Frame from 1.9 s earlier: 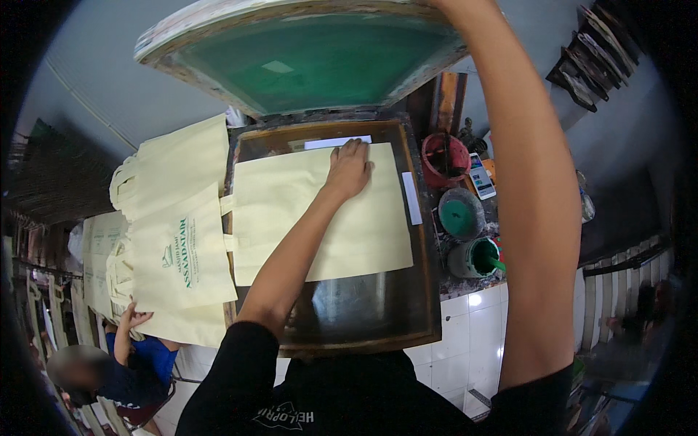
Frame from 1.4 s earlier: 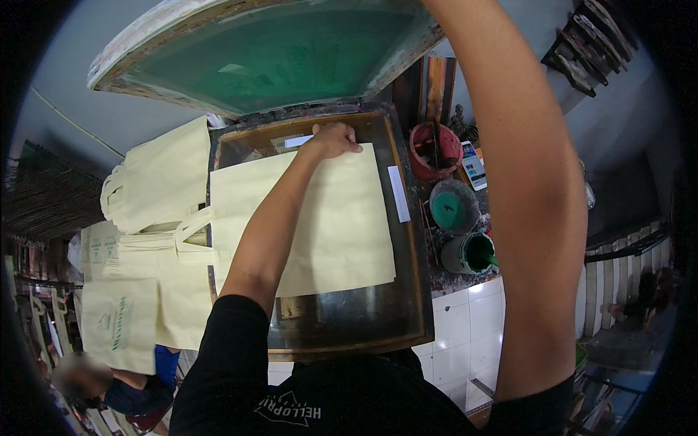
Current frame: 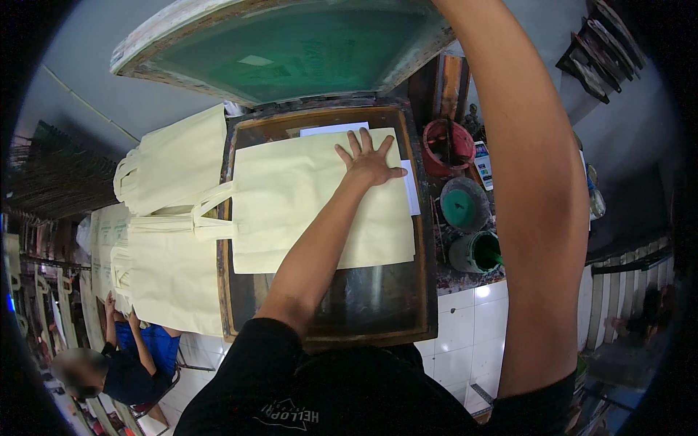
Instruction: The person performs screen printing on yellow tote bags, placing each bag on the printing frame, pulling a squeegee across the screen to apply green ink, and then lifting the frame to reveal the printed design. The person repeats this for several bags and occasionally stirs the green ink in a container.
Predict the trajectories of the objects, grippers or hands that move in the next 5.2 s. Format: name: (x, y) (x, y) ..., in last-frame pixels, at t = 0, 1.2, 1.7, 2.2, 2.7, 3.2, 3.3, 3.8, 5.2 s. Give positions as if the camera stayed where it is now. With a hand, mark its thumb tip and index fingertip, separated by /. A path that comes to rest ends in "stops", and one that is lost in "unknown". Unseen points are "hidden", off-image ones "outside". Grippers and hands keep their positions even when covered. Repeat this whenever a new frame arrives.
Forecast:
green-inked screen printing frame: (294, 49) (325, 191) (327, 193) (313, 194) (313, 194) (313, 194) (313, 194) (284, 129) (292, 52)
metal-handled squeegee: hidden (316, 270) (315, 129) (302, 125) (310, 176) (319, 270) (324, 272) (250, 87) hidden
yellow tote bag: (323, 202) (242, 213) stops
left hand: (408, 175)/(387, 137) (324, 293)/(328, 307) (318, 298)/(327, 300) (281, 142)/(277, 125) (285, 183)/(280, 175) (290, 284)/(283, 265) (291, 296)/(265, 255) (227, 225)/(198, 193) (401, 173)/(375, 138)
right hand: outside (344, 274)/(358, 270) (333, 132)/(345, 124) (313, 135)/(342, 119) (321, 188)/(351, 173) (345, 275)/(359, 265) (352, 278)/(357, 269) (343, 102)/(342, 79) outside

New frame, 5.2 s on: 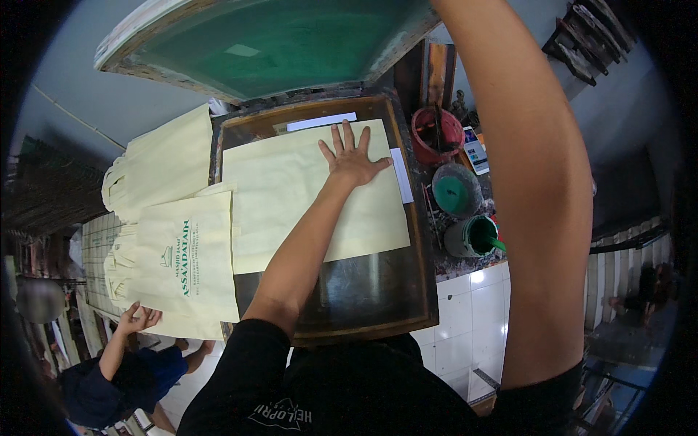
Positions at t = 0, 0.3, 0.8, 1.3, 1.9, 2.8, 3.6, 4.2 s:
green-inked screen printing frame: (278, 46) (276, 46) (277, 68) (316, 185) (316, 184) (309, 187) (309, 187) (286, 171)
metal-handled squeegee: hidden hidden hidden (316, 240) (319, 227) (294, 125) (312, 252) (288, 242)
yellow tote bag: (316, 196) (316, 197) (308, 197) (225, 217) (225, 217) (225, 217) (225, 217) hidden
left hand: (392, 162)/(364, 129) (393, 163)/(364, 129) (380, 142)/(355, 115) (316, 287)/(326, 292) (317, 296)/(323, 294) (268, 132)/(262, 118) (283, 257)/(278, 249) (239, 281)/(162, 248)
right hand: outside outside outside (343, 243)/(347, 234) (347, 227)/(347, 219) (303, 132)/(329, 119) (330, 251)/(352, 236) (359, 235)/(347, 219)

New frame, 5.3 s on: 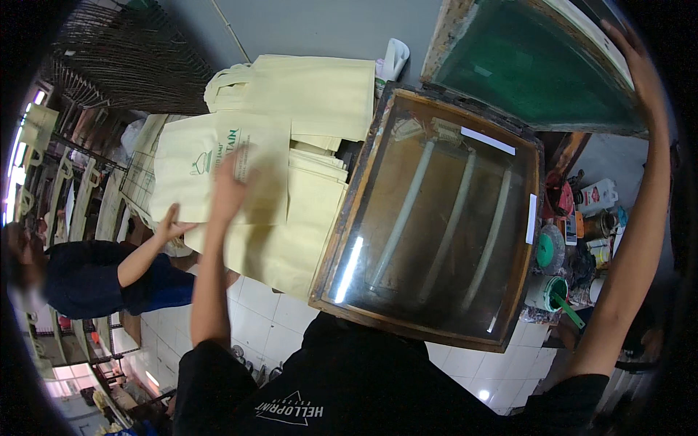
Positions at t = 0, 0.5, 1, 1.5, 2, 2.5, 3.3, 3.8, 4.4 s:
green-inked screen printing frame: hidden hidden hidden (507, 58) (501, 53) (512, 58) (521, 59) (525, 61) (510, 54)
yellow tote bag: (224, 169) (120, 170) (120, 170) (120, 170) hidden hidden hidden hidden hidden
bunch of yellow tote bags: (289, 234) (259, 214) (303, 194) (426, 205) (435, 201) (419, 203) (423, 198) (422, 200) (439, 201)
left hand: (251, 173)/(241, 150) (304, 201)/(309, 183) (320, 141)/(327, 128) (484, 169)/(478, 153) (480, 170)/(494, 155) (351, 145)/(345, 112) (364, 113)/(360, 94) (318, 185)/(323, 192) (344, 216)/(328, 213)

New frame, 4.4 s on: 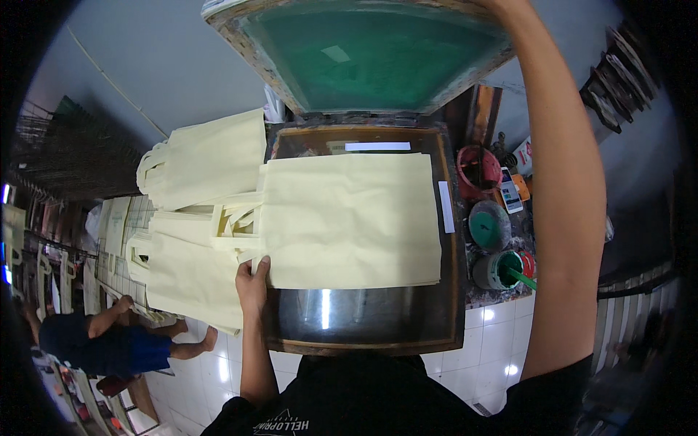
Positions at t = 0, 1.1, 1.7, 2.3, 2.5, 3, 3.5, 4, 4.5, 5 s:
green-inked screen printing frame: (365, 57) (343, 60) (338, 59) (339, 63) (341, 61) (356, 77) (366, 205) stops
metal-handled squeegee: hidden hidden hidden hidden hidden hidden (360, 252) (360, 261) (355, 128) (356, 150)
bunch of yellow tote bags: (351, 221) (364, 230) stops
yellow tote bag: hidden (345, 219) (352, 218) (351, 216) (352, 215) (357, 207) (281, 205) stops
left hand: (265, 261)/(255, 261) (421, 162)/(419, 153) (432, 196)/(420, 162) (436, 199)/(412, 158) (438, 199)/(414, 157) (441, 179)/(412, 137) (353, 301)/(358, 309) (353, 303)/(356, 317) (344, 313)/(356, 307) (333, 152)/(329, 144)
right hand: outside outside outside outside outside (406, 15)/(419, 15) (385, 257)/(391, 250) (386, 264)/(394, 257) (372, 133)/(381, 125) (366, 159)/(390, 147)

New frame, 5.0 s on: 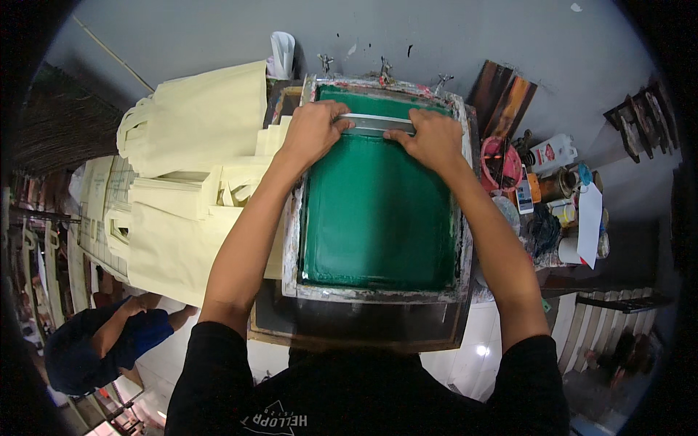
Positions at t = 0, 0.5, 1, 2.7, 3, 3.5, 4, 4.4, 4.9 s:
green-inked screen printing frame: (380, 194) (380, 194) (380, 194) (407, 28) (415, 27) (414, 30) (422, 32) (430, 53) (384, 190)
metal-handled squeegee: (376, 123) (372, 193) (375, 275) hidden hidden hidden hidden hidden (384, 258)
yellow tote bag: hidden hidden hidden (354, 198) (365, 191) (364, 194) (367, 193) (370, 192) (281, 195)
left hand: (350, 123)/(345, 113) (346, 196)/(340, 185) (333, 300)/(314, 252) (397, 153)/(398, 144) (406, 146)/(409, 136) (456, 185)/(442, 145) unknown
right hand: (387, 136)/(415, 125) (386, 208)/(420, 197) (400, 285)/(410, 277) outside outside outside outside outside (403, 262)/(410, 254)

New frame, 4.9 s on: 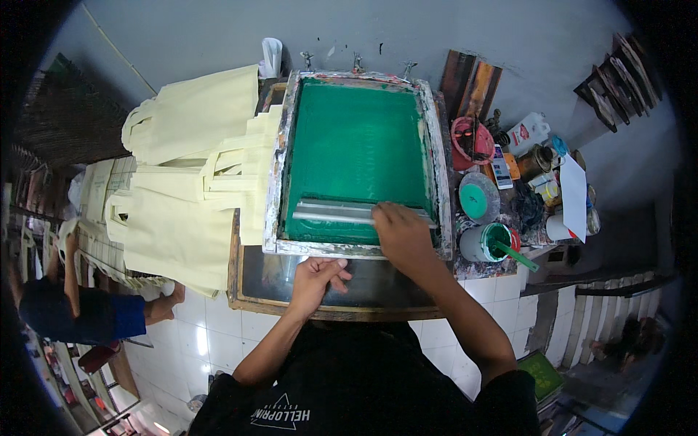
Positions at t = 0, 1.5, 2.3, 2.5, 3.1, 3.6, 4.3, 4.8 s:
green-inked screen printing frame: (358, 161) (353, 159) (353, 159) (353, 159) (355, 55) (370, 25) (358, 21) (349, 23)
metal-handled squeegee: (358, 214) (347, 107) (347, 230) (353, 234) outside hidden hidden hidden
bunch of yellow tote bags: (251, 196) (251, 196) (251, 196) (251, 196) (251, 196) (251, 196) (351, 170) (345, 169)
yellow tote bag: (266, 161) (266, 161) (266, 161) (266, 161) (344, 166) (226, 170) stops
left hand: (342, 261)/(345, 268) (323, 109)/(319, 103) (314, 238)/(314, 224) (309, 259)/(283, 209) (273, 181)/(250, 154) (182, 165)/(163, 156) (370, 111)/(370, 107) (367, 116)/(369, 113)
right hand: (376, 217)/(382, 209) (353, 116)/(381, 109) (368, 239)/(387, 231) (381, 245)/(383, 233) (433, 1)/(451, 9) outside outside outside

